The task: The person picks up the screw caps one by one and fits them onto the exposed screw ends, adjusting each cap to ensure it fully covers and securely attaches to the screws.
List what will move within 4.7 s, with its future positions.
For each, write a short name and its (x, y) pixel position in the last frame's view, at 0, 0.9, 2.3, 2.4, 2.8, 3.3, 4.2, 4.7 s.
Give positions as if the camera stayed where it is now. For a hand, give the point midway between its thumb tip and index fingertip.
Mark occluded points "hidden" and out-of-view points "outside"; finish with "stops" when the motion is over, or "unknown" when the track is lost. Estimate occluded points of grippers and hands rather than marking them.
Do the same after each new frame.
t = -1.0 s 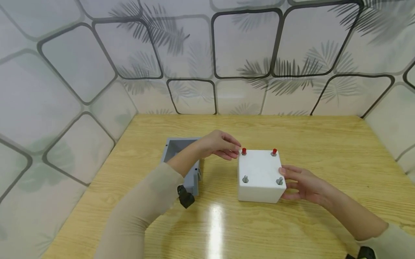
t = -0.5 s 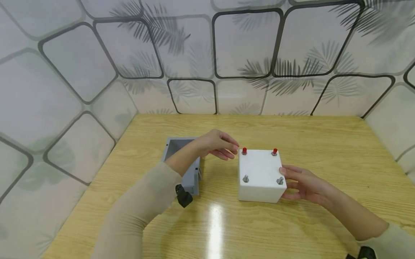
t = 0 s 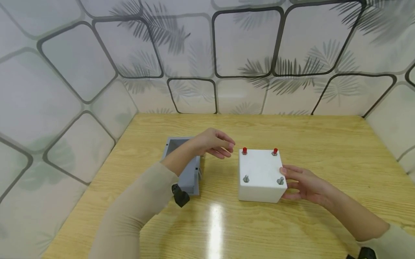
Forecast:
left hand: (233, 146) (222, 141) (200, 139) (199, 140) (195, 142) (191, 148) (193, 152) (194, 155)

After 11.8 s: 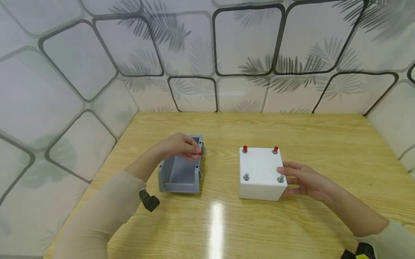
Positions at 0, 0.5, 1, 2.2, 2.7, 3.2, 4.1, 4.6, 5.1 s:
small red screw cap: (200, 153) (211, 159) (220, 166) (249, 173) (260, 175) (269, 175) (282, 176) (283, 175) hidden
left hand: (200, 152) (210, 157) (219, 164) (248, 170) (259, 172) (268, 173) (281, 173) stops

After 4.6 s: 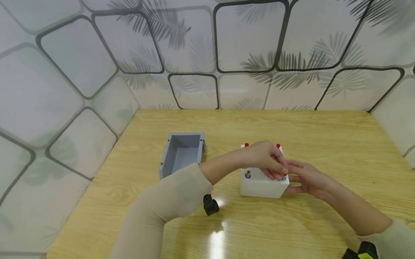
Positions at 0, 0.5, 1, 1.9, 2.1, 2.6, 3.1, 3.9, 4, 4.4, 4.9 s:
left hand: (285, 172) (284, 174) (284, 177) (284, 173) (284, 171) (281, 166) (272, 159) (255, 149) (252, 149) (242, 147) (228, 146)

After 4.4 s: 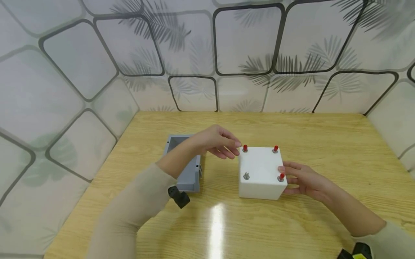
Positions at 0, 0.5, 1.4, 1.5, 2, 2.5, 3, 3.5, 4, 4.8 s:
left hand: (240, 146) (227, 145) (206, 143) (204, 143) (192, 142) (191, 146) (192, 149) (194, 156) (197, 157) (198, 152)

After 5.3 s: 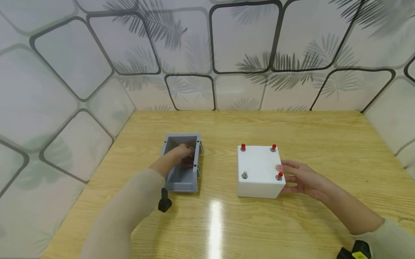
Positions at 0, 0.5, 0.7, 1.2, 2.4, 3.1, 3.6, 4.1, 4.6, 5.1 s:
small red screw cap: hidden hidden hidden hidden hidden hidden hidden (192, 167) (189, 162) (191, 159)
left hand: (195, 153) (197, 153) (197, 153) (193, 156) (195, 160) (195, 160) (194, 161) (192, 163) (190, 161) (190, 158)

